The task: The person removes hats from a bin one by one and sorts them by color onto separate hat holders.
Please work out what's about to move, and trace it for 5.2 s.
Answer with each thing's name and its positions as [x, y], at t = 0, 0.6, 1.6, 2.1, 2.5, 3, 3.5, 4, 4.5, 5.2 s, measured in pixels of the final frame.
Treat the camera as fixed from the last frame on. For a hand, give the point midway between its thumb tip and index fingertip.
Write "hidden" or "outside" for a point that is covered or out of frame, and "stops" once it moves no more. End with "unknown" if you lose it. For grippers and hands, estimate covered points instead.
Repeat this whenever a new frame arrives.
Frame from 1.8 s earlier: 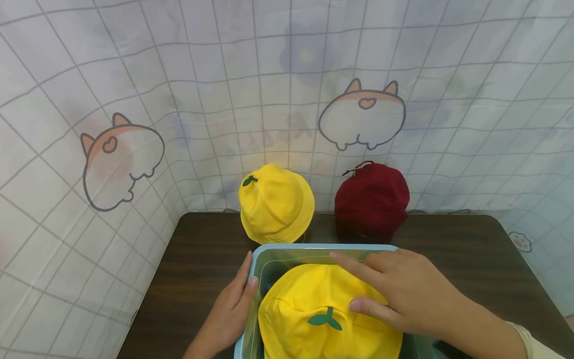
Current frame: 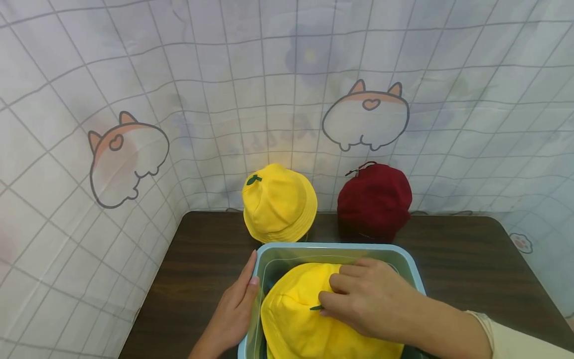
yellow bucket hat with green sprout: [314, 319] [321, 323] [329, 312] [323, 290] [310, 260] [296, 216] [275, 183] [266, 158] [267, 172] [269, 195]
right hand: [321, 304] [321, 294] [323, 276] [321, 247] [314, 215] [301, 168] [278, 134] [262, 114] [263, 133] [265, 158]

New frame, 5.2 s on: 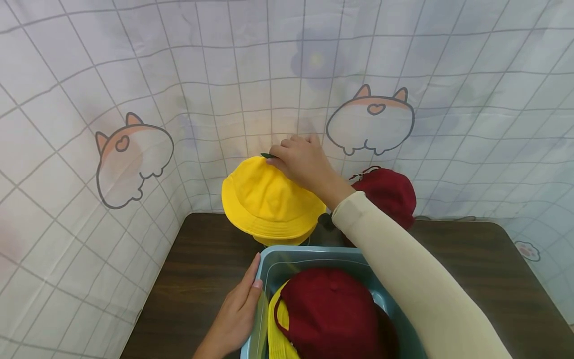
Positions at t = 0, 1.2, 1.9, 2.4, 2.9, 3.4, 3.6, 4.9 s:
left hand: [262, 262] [242, 244] [239, 229] [240, 230] [241, 228] [241, 229] [243, 230] [255, 237]
right hand: [269, 160] [288, 152] [312, 181] [314, 192] [310, 190] [319, 190] [320, 194] [308, 167]

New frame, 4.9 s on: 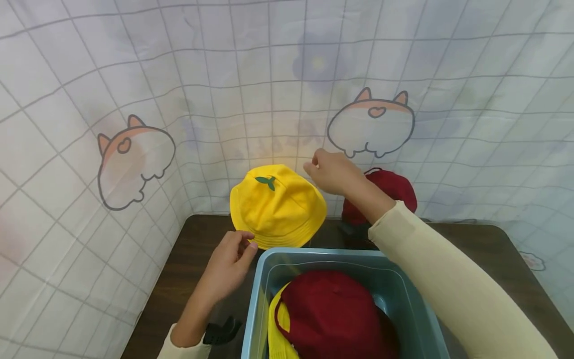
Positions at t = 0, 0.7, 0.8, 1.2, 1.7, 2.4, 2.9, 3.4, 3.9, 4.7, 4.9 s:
maroon baseball cap with white lettering: [335, 318] [335, 318] [335, 318] [335, 318] [335, 318] [320, 320] [319, 320] [322, 319] [330, 314] [349, 275] [359, 252]
left hand: [256, 239] [268, 257] [268, 256] [268, 261] [266, 264] stops
right hand: [308, 170] [320, 232] [322, 243] [325, 278] [323, 293] [324, 296] [328, 303] [330, 289] [334, 278] [359, 230] [378, 211]

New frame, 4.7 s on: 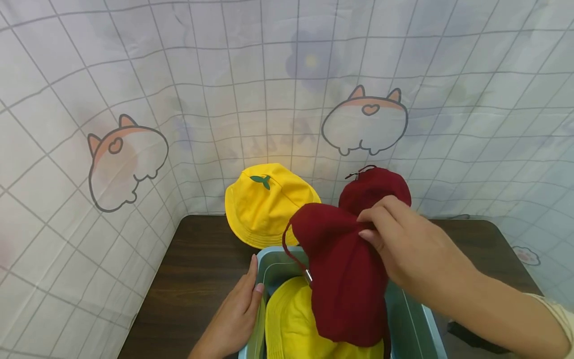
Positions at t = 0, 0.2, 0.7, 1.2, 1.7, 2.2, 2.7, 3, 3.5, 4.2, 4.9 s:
maroon baseball cap with white lettering: [345, 271] [355, 248] [377, 189] [378, 155] [381, 174] [386, 189] [385, 200] [380, 204] stops
right hand: [355, 226] [373, 207] [402, 143] [401, 116] [398, 128] [403, 146] [403, 165] [397, 171] [393, 177] [397, 180] [410, 215]

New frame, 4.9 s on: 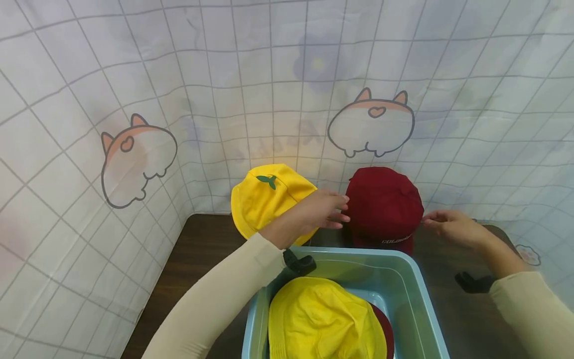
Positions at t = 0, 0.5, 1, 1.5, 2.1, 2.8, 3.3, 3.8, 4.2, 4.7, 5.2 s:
left hand: [345, 200] [348, 200] [339, 195] [343, 198] [344, 196] [296, 228] [271, 242] [267, 254] [269, 263] stops
right hand: [416, 219] [406, 227] [395, 235] [392, 236] [409, 227] [384, 223] [341, 281] [340, 319] [342, 320] [350, 329] [357, 313]

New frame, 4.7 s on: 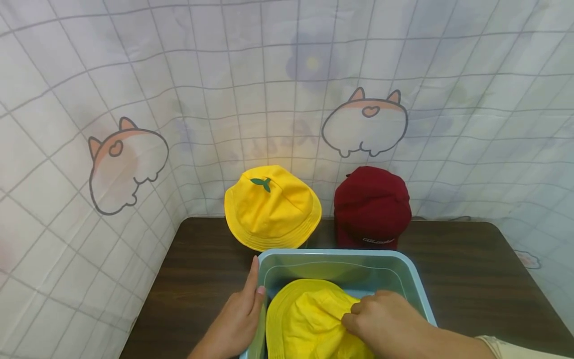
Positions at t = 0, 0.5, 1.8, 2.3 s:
plain yellow bucket hat: [322, 324] [325, 321] [314, 264] hidden
right hand: [349, 331] [355, 316] [338, 220] unknown

